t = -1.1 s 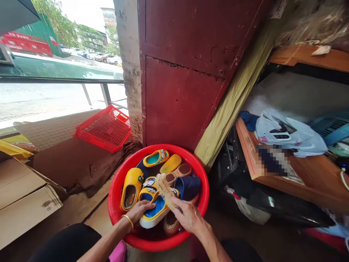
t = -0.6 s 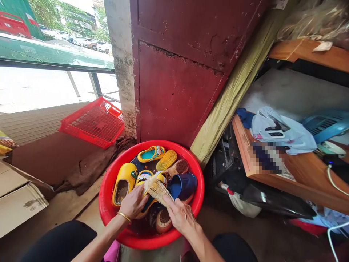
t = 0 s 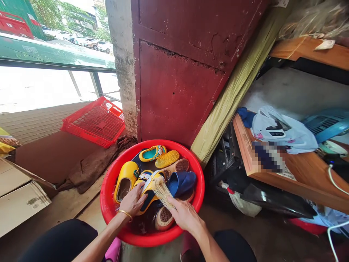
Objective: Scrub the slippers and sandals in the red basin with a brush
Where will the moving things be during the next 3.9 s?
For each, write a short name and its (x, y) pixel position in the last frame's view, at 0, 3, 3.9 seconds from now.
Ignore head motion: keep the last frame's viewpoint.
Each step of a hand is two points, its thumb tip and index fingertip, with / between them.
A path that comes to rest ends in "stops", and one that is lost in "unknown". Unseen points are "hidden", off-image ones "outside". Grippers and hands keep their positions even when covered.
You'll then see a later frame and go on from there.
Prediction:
yellow and blue cartoon slipper: (149, 192) (151, 188) (156, 190)
left hand: (145, 192)/(146, 186) (150, 196)/(151, 182) (156, 194)/(152, 181)

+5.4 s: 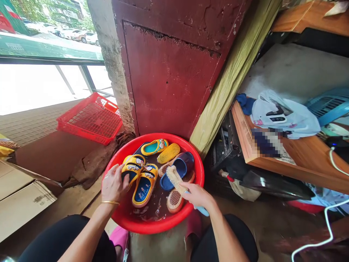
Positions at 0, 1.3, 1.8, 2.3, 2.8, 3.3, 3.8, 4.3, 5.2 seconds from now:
scrub brush with light blue handle: (181, 186) (171, 194) (172, 193) (170, 199) (180, 193) (176, 192) (185, 185) (182, 186) (174, 186)
dark blue slide slipper: (178, 170) (168, 181) (166, 180) (167, 177) (171, 180) (166, 177) (164, 165) (169, 180) (168, 177)
left hand: (128, 174)/(126, 167) (159, 200)/(158, 196) (155, 196)/(155, 192) (154, 201)/(152, 197) (163, 189)/(160, 191) (160, 185)/(162, 185) (155, 186)/(158, 175) (156, 187)/(152, 180) (156, 187)/(154, 184)
right hand: (184, 195)/(179, 185) (172, 201)/(169, 201) (173, 203)/(170, 197) (174, 210)/(170, 204) (182, 199)/(177, 197) (177, 198)/(174, 197) (187, 191)/(180, 178) (185, 194)/(180, 181) (181, 196)/(173, 184)

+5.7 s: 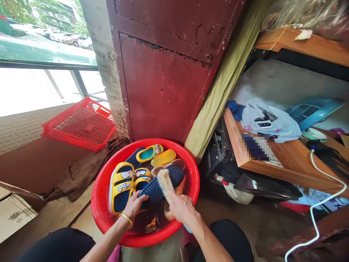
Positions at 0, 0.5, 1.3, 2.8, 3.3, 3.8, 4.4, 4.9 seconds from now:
scrub brush with light blue handle: (171, 194) (178, 186) (164, 193) (173, 188) (164, 197) (152, 209) (159, 198) (187, 175)
left hand: (149, 197)/(147, 194) (145, 193)/(145, 191) (143, 193)/(143, 191) (147, 203)/(142, 201) (141, 184)/(145, 192) (129, 181)/(146, 187) (139, 181)/(150, 188) (152, 202)/(157, 189)
right hand: (173, 203)/(168, 191) (181, 196)/(177, 183) (170, 205)/(165, 191) (178, 198)/(175, 183) unknown

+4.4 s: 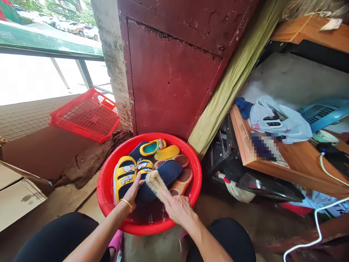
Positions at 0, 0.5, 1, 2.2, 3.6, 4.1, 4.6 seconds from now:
scrub brush with light blue handle: (161, 191) (189, 171) (185, 187) (185, 172) (194, 164) (184, 169) (170, 174)
dark blue slide slipper: (159, 180) (163, 173) (160, 187) (143, 166) (121, 168) stops
tan plastic sandal: (181, 185) (181, 185) (181, 185) (181, 185) (187, 185) (195, 182) (162, 185)
left hand: (142, 174)/(153, 181) (154, 194)/(159, 182) (145, 210)/(162, 194) (139, 175)/(136, 165) (178, 200)/(177, 182) (168, 182)/(165, 172) (156, 189)/(159, 182)
right hand: (169, 204)/(164, 189) (188, 175)/(189, 166) (185, 193)/(181, 187) (185, 179)/(185, 169) (194, 172)/(193, 162) (185, 179)/(183, 169) (176, 185)/(172, 175)

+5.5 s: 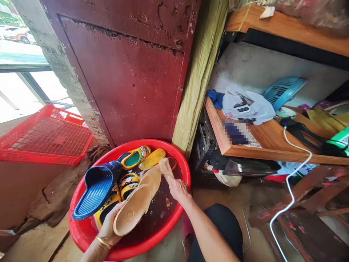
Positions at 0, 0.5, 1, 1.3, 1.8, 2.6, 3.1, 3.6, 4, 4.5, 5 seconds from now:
scrub brush with light blue handle: (168, 175) (166, 174) (154, 208) (157, 199) (176, 208) (156, 191) (163, 183) (159, 184) (157, 186) (169, 170) (168, 181)
tan plastic sandal: (139, 200) (137, 195) (141, 186) (146, 186) (147, 186) (154, 192) (154, 197) (149, 191) (148, 193) (150, 186) (148, 192)
left hand: (130, 205)/(134, 199) (128, 198)/(136, 191) (139, 191)/(141, 186) (144, 192)/(142, 183) (150, 193)/(144, 184) (146, 210)/(147, 199) (152, 202)/(146, 205) (143, 192)/(142, 193) (142, 191)/(142, 192) (147, 197)/(143, 190) (147, 206)/(143, 197)
right hand: (168, 185)/(165, 176) (169, 184)/(167, 174) (157, 210)/(151, 209) (153, 200)/(149, 202) (180, 215)/(173, 215) (165, 198)/(158, 190) (167, 194)/(164, 183) (165, 196)/(159, 184) (159, 201)/(154, 190) (170, 182)/(168, 172) (169, 196)/(165, 185)

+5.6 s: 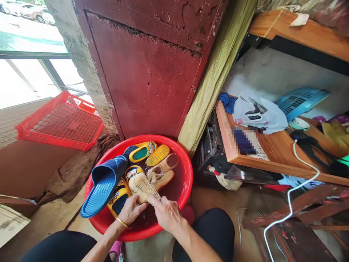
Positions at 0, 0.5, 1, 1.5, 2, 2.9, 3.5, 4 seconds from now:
scrub brush with light blue handle: (151, 194) (151, 192) (162, 185) (153, 192) (160, 182) (150, 200) (169, 189) (157, 193)
tan plastic sandal: (159, 183) (158, 182) (150, 179) (157, 180) (155, 183) (157, 184) stops
left hand: (151, 203)/(148, 199) (149, 200)/(149, 196) (145, 192)/(145, 185) (142, 182)/(145, 183) (143, 186)/(145, 184) (142, 188)/(144, 185) stops
right hand: (158, 207)/(151, 194) (162, 207)/(154, 194) (166, 199)/(161, 187) (154, 209)/(150, 194) (163, 198)/(159, 185) (151, 221)/(149, 204) (168, 199)/(166, 194) (159, 215)/(157, 197)

